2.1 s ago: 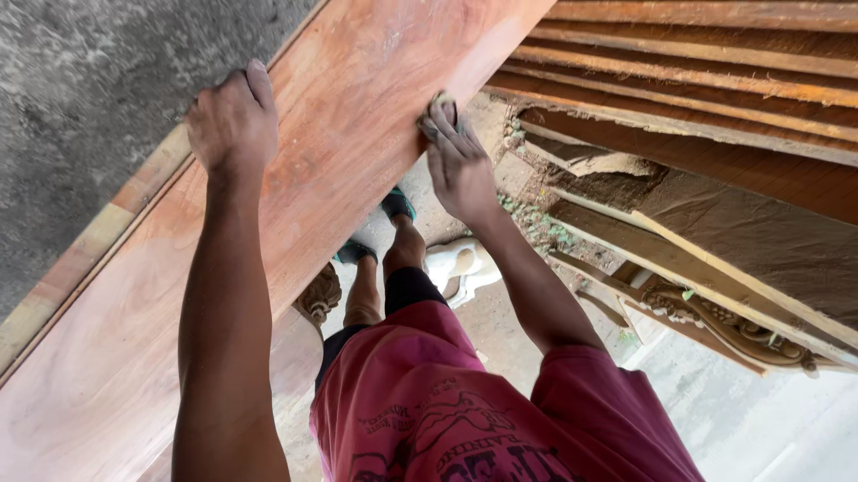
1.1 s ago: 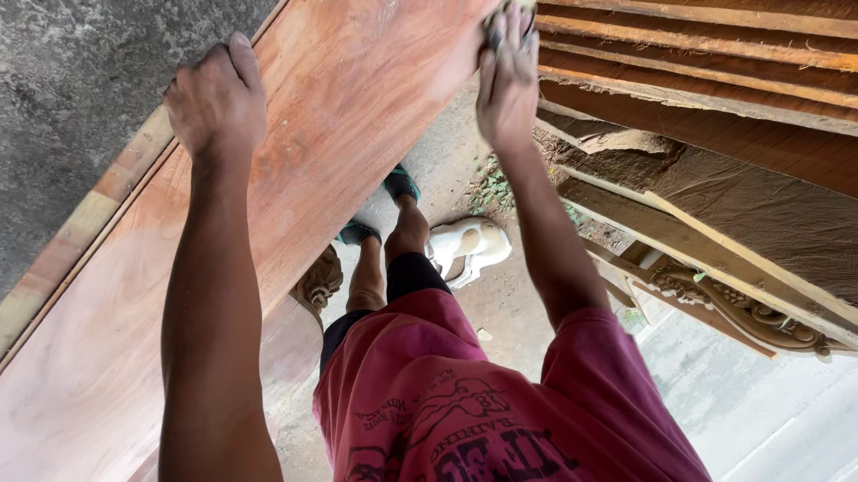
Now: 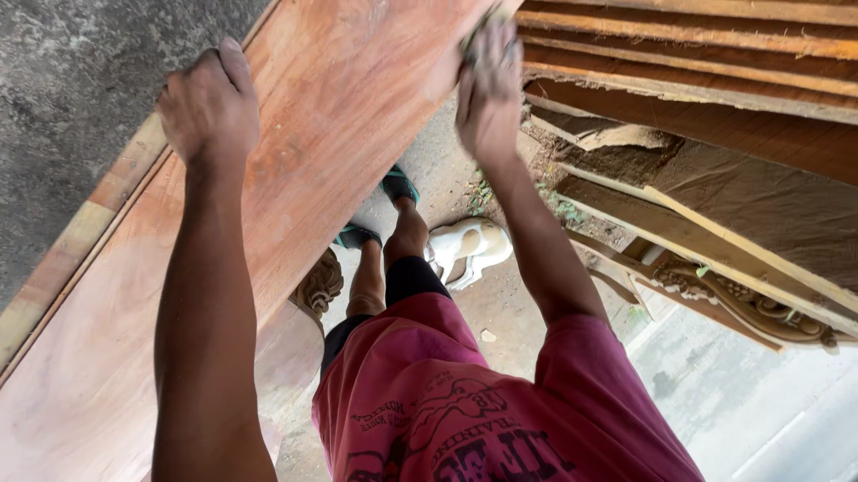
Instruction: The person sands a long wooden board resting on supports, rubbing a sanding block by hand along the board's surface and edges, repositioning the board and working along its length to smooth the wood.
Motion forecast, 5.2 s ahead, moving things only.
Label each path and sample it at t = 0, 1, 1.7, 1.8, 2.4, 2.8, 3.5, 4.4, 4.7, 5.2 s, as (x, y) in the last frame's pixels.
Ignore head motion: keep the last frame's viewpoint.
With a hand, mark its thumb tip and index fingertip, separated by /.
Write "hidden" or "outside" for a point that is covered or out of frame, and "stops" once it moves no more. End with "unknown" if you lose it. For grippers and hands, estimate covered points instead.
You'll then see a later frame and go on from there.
worn folded sandpaper pad: (489, 36) (393, 55) (373, 34) (376, 38) (376, 50) (369, 63) (357, 50) hidden hidden outside
left hand: (229, 42)/(229, 81) (242, 38)/(244, 76) (247, 46)/(256, 91) (247, 42)/(251, 81) (279, 24)/outside (263, 22)/(286, 9) (245, 50)/(225, 47) outside/(248, 64) outside/(249, 65) (252, 13)/(254, 51)
right hand: (488, 60)/(492, 24) (410, 62)/(403, 17) (382, 63)/(378, 16) (381, 74)/(374, 30) (375, 95)/(360, 55) (369, 104)/(356, 68) (359, 74)/(350, 32) outside outside outside

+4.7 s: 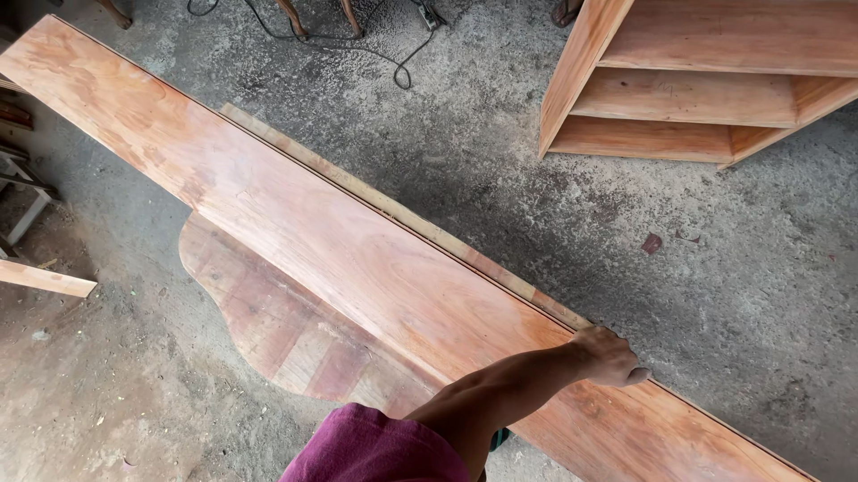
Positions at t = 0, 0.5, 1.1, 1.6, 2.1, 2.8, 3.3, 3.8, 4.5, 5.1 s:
left hand: (650, 375)/(602, 372) (641, 380)/(608, 371) (628, 383)/(594, 371) (626, 380)/(588, 371) (620, 380)/(589, 368) (616, 380)/(585, 366) (613, 379)/(582, 365) (613, 376)/(580, 364) (615, 367)/(585, 354) (677, 409)/(688, 393)
right hand: (698, 437)/(707, 431) outside outside outside outside outside outside outside outside outside

